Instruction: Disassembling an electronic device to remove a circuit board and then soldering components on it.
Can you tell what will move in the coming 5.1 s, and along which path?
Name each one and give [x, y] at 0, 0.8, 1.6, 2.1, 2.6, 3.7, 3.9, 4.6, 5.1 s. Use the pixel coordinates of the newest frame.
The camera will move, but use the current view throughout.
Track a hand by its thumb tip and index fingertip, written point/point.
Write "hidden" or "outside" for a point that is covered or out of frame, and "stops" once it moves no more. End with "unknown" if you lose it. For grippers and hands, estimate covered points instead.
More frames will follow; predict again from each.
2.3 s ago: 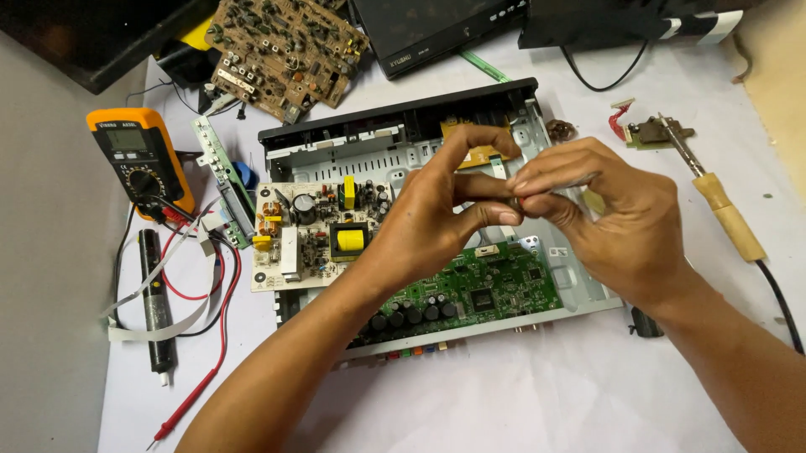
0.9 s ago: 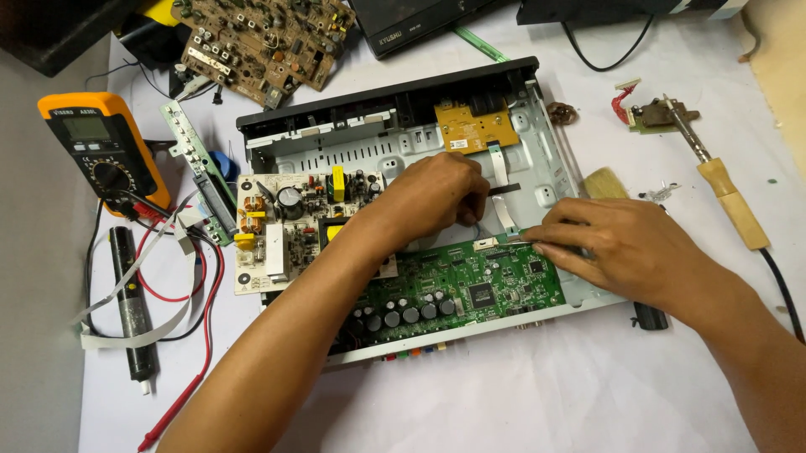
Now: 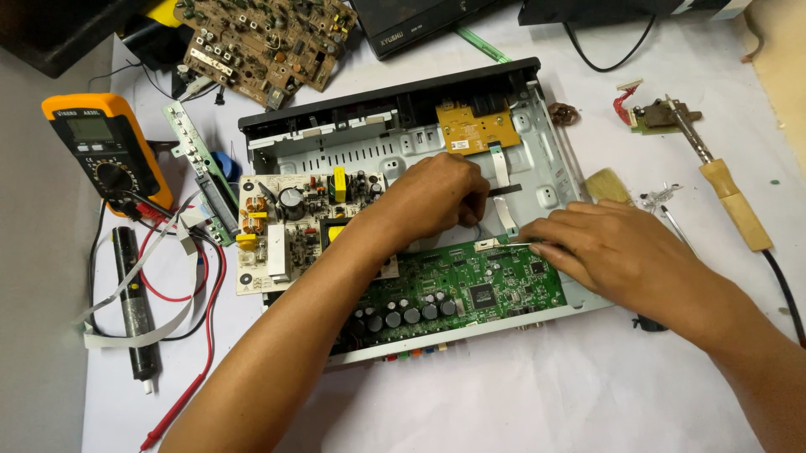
power supply circuit board with grey cable: [310, 230] [310, 230] [310, 230] [310, 230] [310, 230] [318, 238] [316, 238] [308, 244] [338, 235]
small screwdriver with translucent amber handle: [535, 245] [535, 248] [530, 241] [609, 204] [703, 225] [676, 216] [668, 216] [661, 224] [708, 261]
left hand: [461, 216]/[474, 222] [461, 216]/[474, 225] [449, 195]/[463, 206] [450, 180]/[468, 185] [397, 199]/[400, 161] [229, 271]/[231, 262] [238, 276]/[238, 272] [241, 299]/[225, 282] [251, 326]/[235, 287]
right hand: [538, 254]/[527, 237] [531, 256]/[541, 257] [521, 250]/[531, 246] [616, 221]/[637, 215] [697, 240]/[721, 257] [667, 224]/[680, 221] [660, 223]/[675, 223] [655, 227]/[665, 229] [634, 262]/[685, 191]

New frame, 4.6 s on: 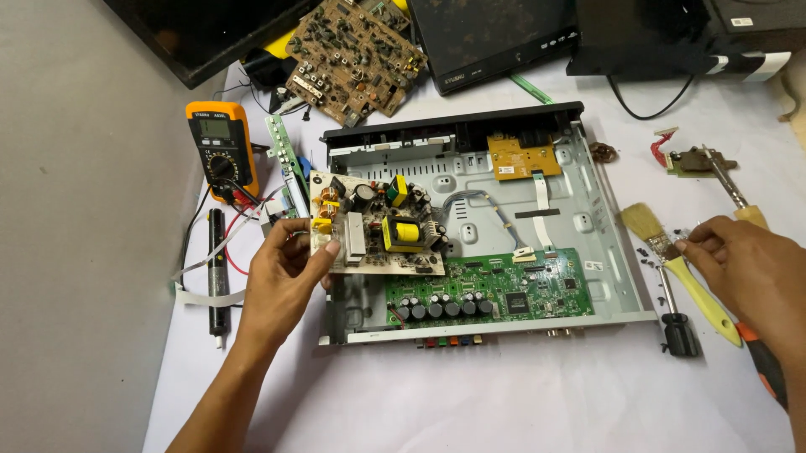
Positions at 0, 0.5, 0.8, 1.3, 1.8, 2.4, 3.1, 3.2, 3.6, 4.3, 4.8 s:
power supply circuit board with grey cable: [375, 225] [403, 218] [470, 262] [530, 245] [485, 242] [482, 245] stops
small screwdriver with translucent amber handle: [690, 249] [734, 285] stops
left hand: [335, 245]/[321, 234] [345, 260]/[333, 235] [383, 311]/[377, 267] [348, 285]/[348, 240] [430, 241]/[433, 207] [420, 240]/[429, 216] stops
right hand: [681, 245]/[691, 249] [653, 252]/[696, 194] [584, 272]/[565, 291] [601, 273]/[603, 205] [556, 223]/[529, 212] [554, 228]/[529, 221] [567, 220]/[577, 244] [567, 221]/[578, 247] [567, 223]/[577, 249] [567, 223]/[581, 250] [566, 224]/[573, 250]

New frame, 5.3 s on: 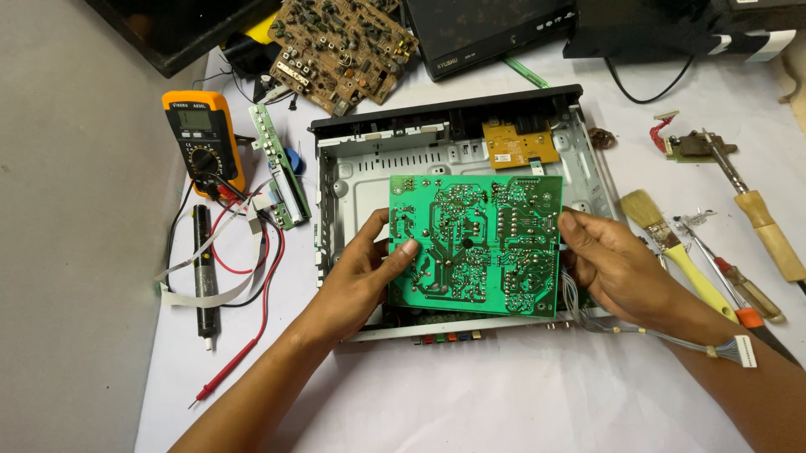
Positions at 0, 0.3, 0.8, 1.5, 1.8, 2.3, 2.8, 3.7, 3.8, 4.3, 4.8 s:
right hand: [565, 219]/[573, 250] [565, 219]/[578, 248] [565, 219]/[578, 249] [566, 218]/[571, 248] [572, 214]/[533, 224] [575, 213]/[538, 224] [573, 216]/[542, 229] [573, 225]/[537, 207] stops

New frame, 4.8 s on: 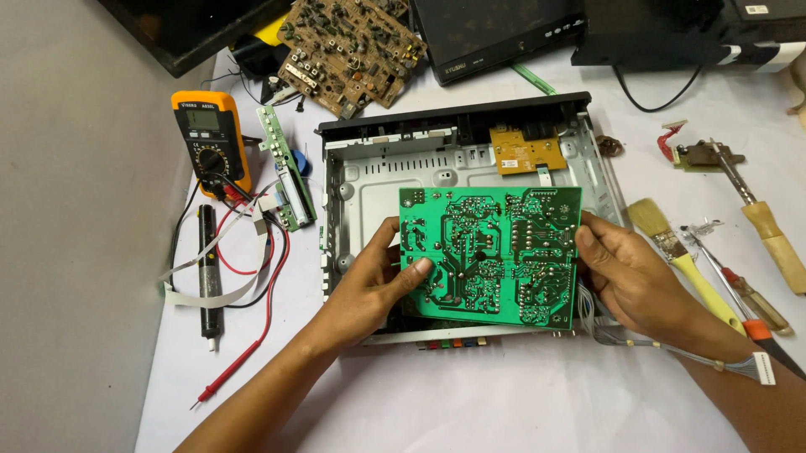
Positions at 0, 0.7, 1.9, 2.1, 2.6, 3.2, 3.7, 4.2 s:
left hand: [428, 261]/[434, 223] [428, 262]/[432, 229] [411, 269]/[427, 227] [410, 272]/[429, 226] [407, 282]/[430, 225] [411, 284]/[431, 226] [413, 279]/[431, 225] [425, 291]/[428, 214]
right hand: [581, 232]/[542, 219] [578, 222]/[542, 234] [579, 217]/[540, 225] stops

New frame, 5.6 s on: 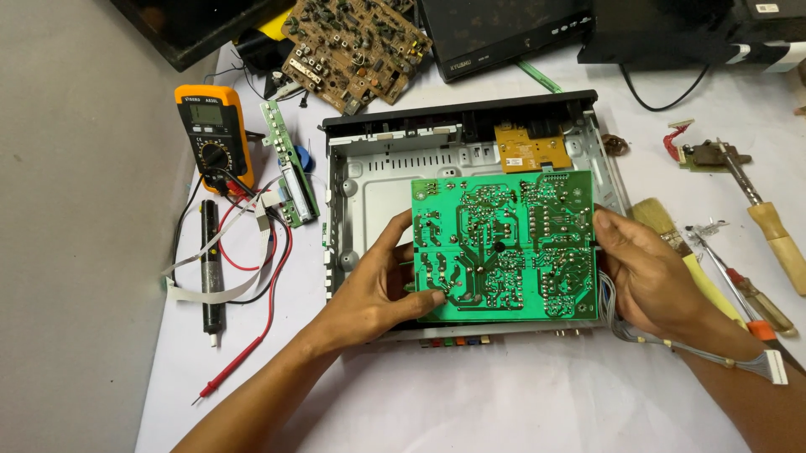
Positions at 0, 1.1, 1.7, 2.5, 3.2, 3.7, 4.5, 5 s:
power supply circuit board with grey cable: [504, 247] [505, 248] [504, 248] [499, 266] [493, 273] [493, 274] [492, 272] [490, 267]
left hand: [442, 296]/[433, 213] [429, 285]/[437, 213] [426, 286]/[434, 212] [414, 243]/[432, 235] [407, 248]/[433, 234] [408, 249]/[433, 234] [406, 248]/[432, 235] [406, 247]/[425, 244]
right hand: [598, 218]/[558, 215] [597, 221]/[558, 215] [600, 221]/[558, 210] [595, 246]/[559, 213] [590, 256]/[553, 219] [589, 257]/[551, 221] [589, 257]/[552, 223] [586, 247]/[555, 219]

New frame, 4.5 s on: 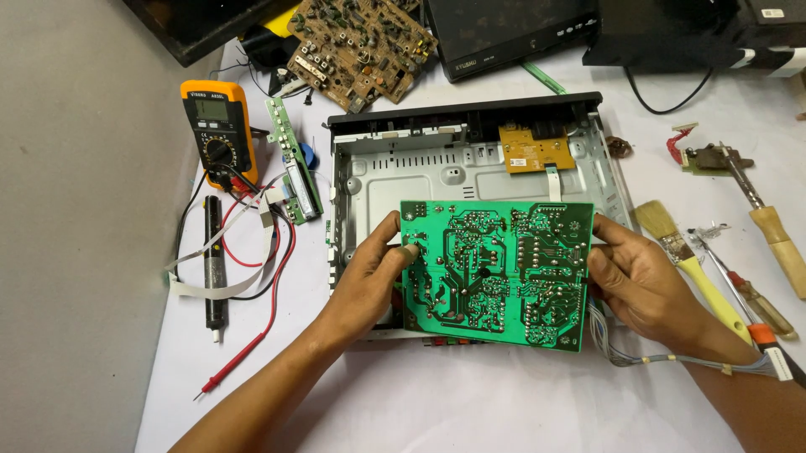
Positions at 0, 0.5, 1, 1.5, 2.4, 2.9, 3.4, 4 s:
power supply circuit board with grey cable: [495, 272] [493, 266] [493, 263] [491, 255] [338, 142] [320, 132] [267, 111] [242, 99]
left hand: [410, 247]/[436, 234] [410, 245]/[429, 243] [432, 259]/[431, 235] [423, 255]/[425, 229] [255, 173]/[269, 126] [243, 160]/[253, 124] [189, 148]/[195, 107] [163, 143]/[173, 97]
right hand: [591, 257]/[554, 224] [588, 248]/[557, 220] [589, 241]/[557, 214] [608, 217]/[580, 200] [550, 369]/[540, 304] [523, 344]/[530, 328] [548, 326]/[532, 328] [532, 321]/[517, 333]

